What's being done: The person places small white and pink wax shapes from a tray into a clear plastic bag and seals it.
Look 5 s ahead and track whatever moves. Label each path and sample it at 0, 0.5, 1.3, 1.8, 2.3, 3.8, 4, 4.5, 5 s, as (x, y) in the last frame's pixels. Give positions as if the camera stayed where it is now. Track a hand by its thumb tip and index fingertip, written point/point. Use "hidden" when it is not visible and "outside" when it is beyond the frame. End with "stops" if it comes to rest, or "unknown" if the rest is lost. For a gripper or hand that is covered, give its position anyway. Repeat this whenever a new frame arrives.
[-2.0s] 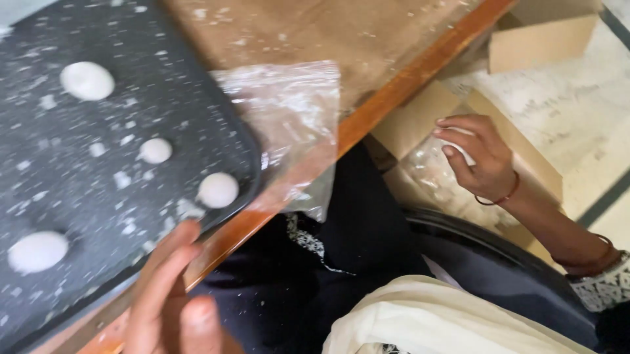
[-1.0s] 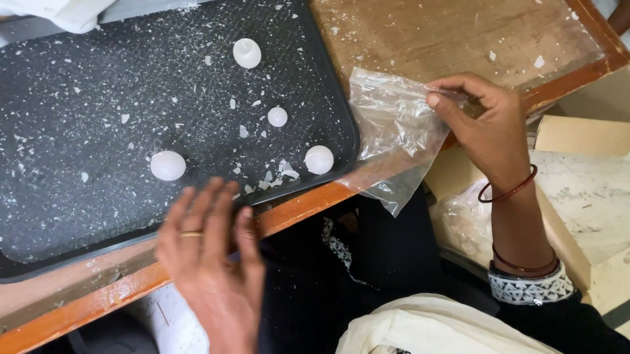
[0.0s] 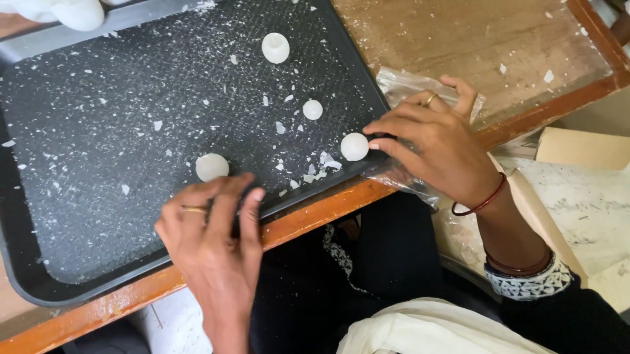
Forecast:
clear plastic zip bag: (418, 113) (418, 113) (418, 113) (418, 113) (437, 137) (297, 51) (320, 27) (323, 82) (335, 73)
round white wax ball: (354, 147) (314, 144) (257, 157) stops
dimpled white wax ball: (276, 47) (276, 47) (277, 51) (164, 138) stops
left hand: (266, 194)/(247, 178) (251, 186)/(222, 162) (261, 181)/(216, 160) (265, 182)/(226, 160) (262, 184)/(224, 162) (348, 132)/(334, 80) (350, 83)/(337, 39) (284, 54)/(260, 30) (301, 84)/(287, 66)
right hand: (370, 149)/(370, 134) (341, 144)/(343, 104) (300, 72)/(294, 17) (387, 113)/(366, 57) (442, 112)/(435, 72) (338, 59)/(328, 44) (347, 49)/(338, 29) (346, 44)/(349, 13) (359, 37)/(367, 27)

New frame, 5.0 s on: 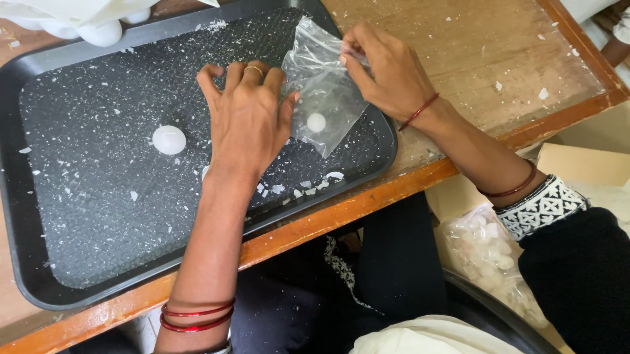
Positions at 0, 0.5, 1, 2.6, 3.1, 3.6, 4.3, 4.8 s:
clear plastic zip bag: (323, 88) (324, 81) (315, 114) (304, 98) (339, 82) (329, 71) (319, 94) (335, 115)
black plastic tray: (192, 148) (192, 148) (172, 149) (64, 143) (112, 94) stops
left hand: (292, 99)/(279, 82) (299, 88)/(284, 73) (342, 181)/(327, 159) (79, 256)/(28, 250) (92, 203)/(58, 170) (315, 47)/(291, 40) (268, 23)/(284, 51) (290, 59)/(302, 63)
right hand: (344, 57)/(350, 47) (347, 55)/(358, 46) (349, 100)/(353, 100) (355, 86)/(359, 87) (386, 64)/(390, 66) (344, 34)/(346, 35) (339, 45)/(337, 43) (336, 60)/(336, 50)

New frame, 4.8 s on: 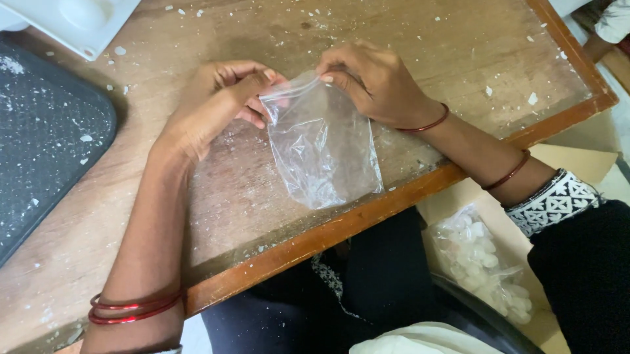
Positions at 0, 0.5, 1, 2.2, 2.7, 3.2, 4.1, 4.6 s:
clear plastic zip bag: (323, 143) (318, 161) (302, 157) (274, 114) (279, 124) (286, 98) (272, 99) (276, 86)
left hand: (273, 79)/(286, 81) (299, 108)/(289, 120) (276, 99)/(282, 112) (276, 77)/(277, 78) (283, 92)/(288, 80) (263, 74)/(258, 87) (204, 40)/(205, 63) (208, 56)/(207, 55)
right hand: (323, 79)/(324, 68) (311, 101)/(317, 96) (319, 106)/(317, 107) (347, 77)/(309, 70) (317, 85)/(303, 75) (328, 83)/(304, 75) (323, 130)/(288, 91) (323, 89)/(301, 64)

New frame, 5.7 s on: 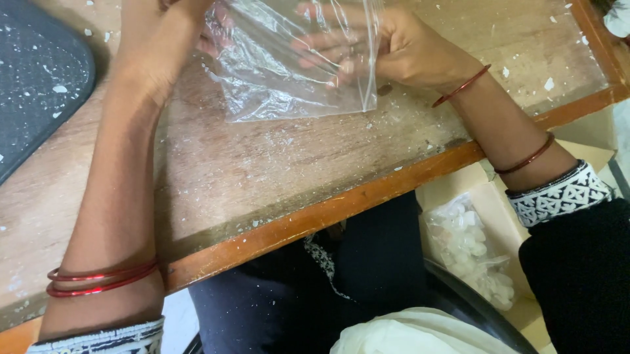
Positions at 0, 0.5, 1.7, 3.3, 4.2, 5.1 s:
clear plastic zip bag: (295, 59) (315, 65) (296, 61) (281, 60) (299, 113) (290, 118)
left hand: outside (258, 12)/(254, 26) (231, 5)/(242, 23) unknown
right hand: (340, 67)/(305, 18) (350, 94)/(304, 12) (344, 73)/(302, 25) (343, 68)/(332, 72) (357, 120)/(346, 123) (349, 126)/(340, 124)

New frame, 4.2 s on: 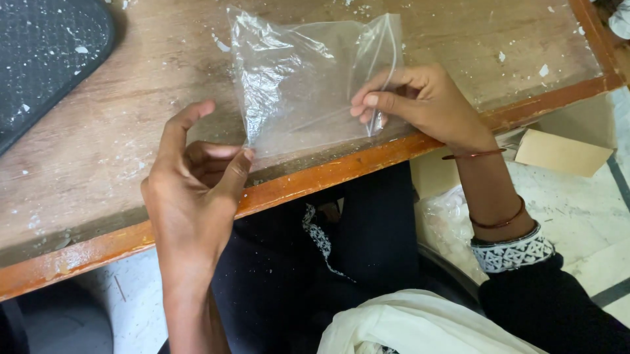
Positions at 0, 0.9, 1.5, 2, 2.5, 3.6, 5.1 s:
clear plastic zip bag: (315, 87) (301, 92) (316, 77) (314, 88) (309, 81) (315, 70) (276, 77)
left hand: (247, 154)/(212, 105) (240, 167)/(224, 135) (257, 144)/(241, 141) (271, 147)/(255, 153) (256, 142)/(245, 140) (247, 135)/(220, 110) (234, 143)/(224, 121)
right hand: (370, 98)/(359, 101) (362, 105)/(352, 103) (376, 95)/(368, 92) (376, 100)/(365, 102) (373, 96)/(365, 96) (379, 99)/(368, 99) (294, 215)/(285, 202)

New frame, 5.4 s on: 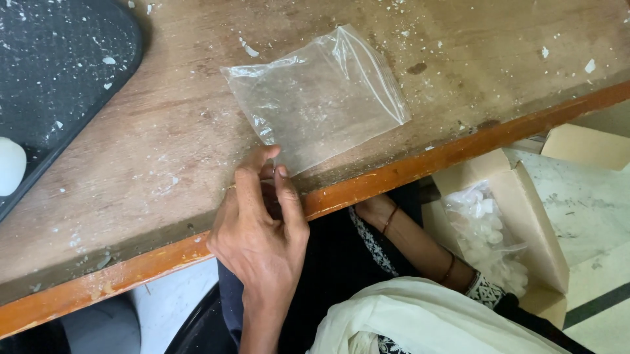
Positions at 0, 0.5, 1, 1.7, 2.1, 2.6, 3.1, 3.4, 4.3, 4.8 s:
clear plastic zip bag: (317, 100) (317, 100) (317, 100) (317, 100) (317, 100) (317, 100) (317, 100) (317, 100) (304, 104) (342, 115)
left hand: (278, 170)/(267, 145) (269, 169)/(258, 147) (273, 170)/(265, 148) (270, 169)/(262, 148) (275, 169)/(266, 148) (274, 171)/(267, 151) (278, 171)/(269, 152) (278, 171)/(269, 150) (303, 146)/(270, 107) (315, 130)/(310, 115)
right hand: (353, 173)/(344, 168) (389, 157)/(374, 140) (390, 173)/(381, 159) (399, 155)/(394, 143) (406, 154)/(403, 143) (387, 178)/(393, 163) (423, 158)/(424, 144) (459, 177)/(451, 179) (348, 161)/(327, 128) (370, 123)/(376, 91)

